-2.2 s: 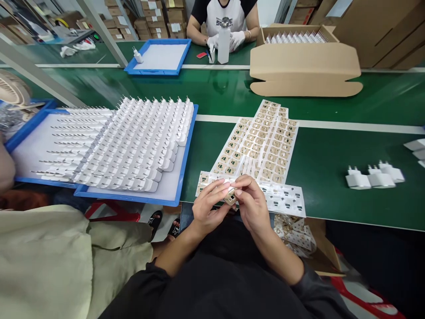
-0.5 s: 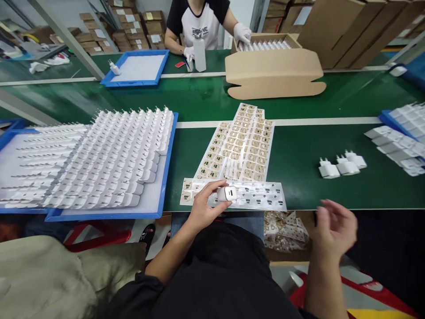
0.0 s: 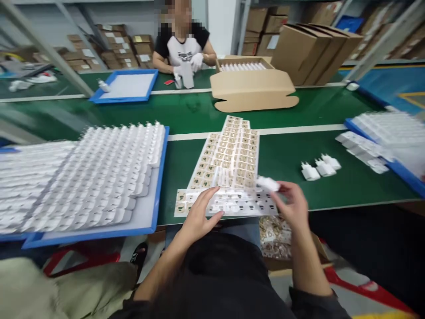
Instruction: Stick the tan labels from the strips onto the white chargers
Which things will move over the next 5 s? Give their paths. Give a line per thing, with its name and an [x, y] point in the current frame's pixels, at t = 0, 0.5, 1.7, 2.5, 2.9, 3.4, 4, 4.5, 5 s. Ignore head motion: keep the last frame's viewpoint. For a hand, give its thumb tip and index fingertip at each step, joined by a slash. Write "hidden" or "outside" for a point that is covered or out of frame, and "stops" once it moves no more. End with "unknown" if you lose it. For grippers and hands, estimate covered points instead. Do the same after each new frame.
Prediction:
white charger: [268, 183] [307, 172] stops
white charger: hidden hidden hidden [136, 190] [175, 200] [204, 210] stops
tan label: hidden hidden hidden [204, 215] [203, 217] [206, 224] [204, 213] stops
mostly empty label strip: [227, 202] [228, 202] [231, 207] [219, 187] stops
left hand: [221, 211]/[220, 189] [176, 198]/[179, 188] [185, 211]/[188, 198] [141, 196]/[138, 188] [166, 208]/[164, 197] [206, 220]/[201, 202] stops
right hand: [273, 193]/[277, 185] [306, 178]/[322, 166] [190, 211]/[190, 212] [206, 208]/[208, 210] [206, 210]/[208, 210] [210, 214]/[213, 214] [208, 203]/[212, 198] stops

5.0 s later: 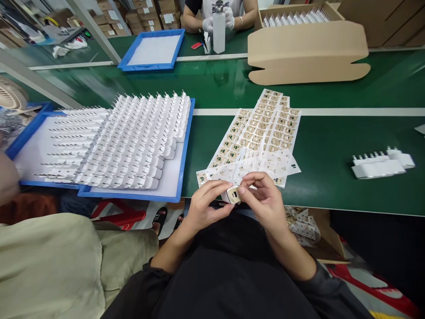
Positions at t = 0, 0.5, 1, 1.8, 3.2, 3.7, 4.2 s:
white charger: [230, 195] [229, 193] [231, 187] [230, 186] [245, 191] [243, 189] [257, 197]
tan label: [234, 195] [232, 193] [231, 188] [232, 195] [245, 194] [275, 222] hidden
left hand: [233, 201]/[234, 185] [231, 199]/[234, 184] [230, 195]/[228, 182] [234, 197]/[231, 193] [244, 199]/[243, 187] [239, 198]/[236, 182] [252, 207]/[250, 189]
right hand: [239, 187]/[243, 181] [236, 186]/[241, 178] [230, 193]/[231, 180] [233, 187]/[232, 187] [252, 195]/[248, 195] [278, 218]/[277, 221] unknown

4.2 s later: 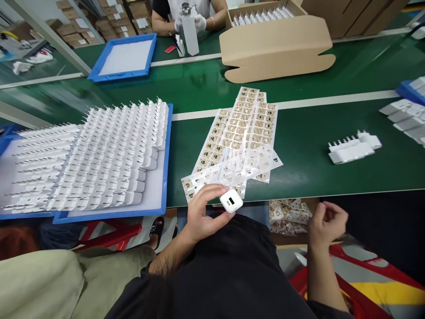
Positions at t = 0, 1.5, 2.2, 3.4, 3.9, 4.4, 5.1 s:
white charger: [231, 200] [329, 164] [329, 157] stops
white charger: hidden hidden hidden hidden hidden [142, 166] [168, 183]
mostly empty label strip: [232, 172] [232, 172] [227, 175] [237, 179] [239, 176] stops
left hand: [232, 210]/[227, 192] [247, 201]/[247, 180] [184, 192]/[188, 174] [194, 205]/[195, 187] [197, 206]/[193, 181] [152, 168]/[142, 150] [162, 191]/[165, 175]

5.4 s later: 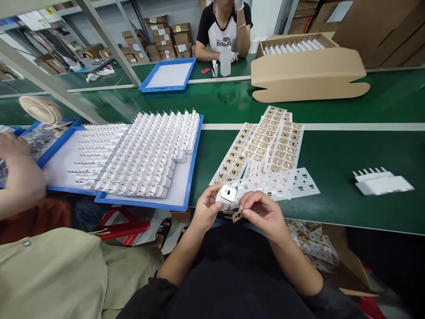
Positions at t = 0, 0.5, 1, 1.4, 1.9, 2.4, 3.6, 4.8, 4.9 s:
white charger: [226, 194] [236, 202] [235, 202] [235, 202] [235, 202] [233, 200] [235, 198] [236, 199] [238, 200]
tan label: [237, 216] [241, 205] [240, 205] [239, 205] [238, 204] [237, 204] [235, 201] [236, 206] [239, 207]
left hand: [222, 203]/[224, 187] [237, 211]/[234, 195] [237, 212]/[234, 195] [236, 212]/[234, 196] [236, 211]/[233, 196] [235, 209]/[234, 196] [234, 208]/[227, 197] [236, 208]/[231, 200] [238, 209]/[234, 202]
right hand: [243, 208]/[246, 208] [248, 200]/[255, 195] [246, 198]/[252, 192] [245, 198]/[252, 193] [244, 197]/[251, 191] [241, 197]/[249, 188] [227, 206]/[231, 194] [241, 200]/[237, 194] [245, 198]/[242, 198]

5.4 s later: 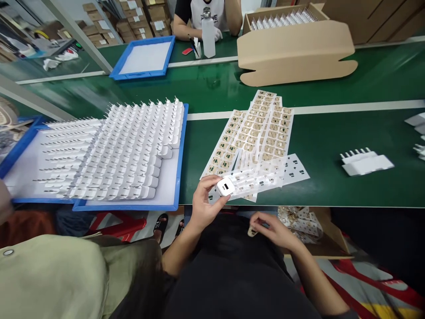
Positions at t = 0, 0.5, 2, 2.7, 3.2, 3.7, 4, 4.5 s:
white charger: [225, 187] [237, 187] [392, 164] [389, 161] stops
mostly empty label strip: [258, 178] [258, 178] [258, 178] [258, 178] [259, 179] [264, 191] [267, 191] [273, 202]
left hand: [228, 195]/[220, 181] [237, 195]/[233, 179] unknown
right hand: [253, 221]/[254, 225] [331, 216]/[341, 214] [381, 168]/[393, 165] [309, 156]/[309, 147] [207, 186]/[208, 181] [212, 186]/[206, 183] [214, 187]/[211, 187] [215, 192]/[213, 193]

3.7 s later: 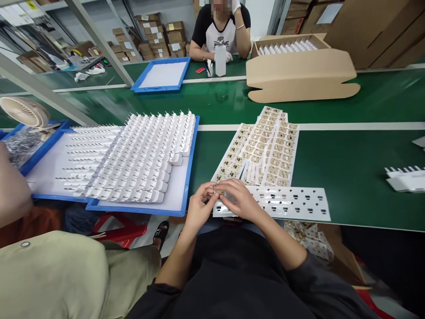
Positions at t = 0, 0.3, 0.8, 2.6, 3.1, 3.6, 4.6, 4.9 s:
white charger: hidden hidden hidden hidden hidden hidden [159, 203] [211, 199]
tan label: [217, 191] [219, 193] [219, 191] [410, 272] [318, 149] [268, 163] [267, 158] [247, 197]
mostly empty label strip: [272, 203] [275, 203] [281, 214] outside hidden hidden hidden hidden
left hand: [218, 193]/[216, 184] [222, 197]/[220, 191] [224, 193]/[224, 191] outside unknown
right hand: [219, 195]/[214, 191] [222, 196]/[219, 195] [223, 201]/[220, 202] outside/[424, 272] [331, 143]/[330, 143] [268, 157]/[269, 156] [269, 156]/[272, 154] [255, 193]/[257, 192]

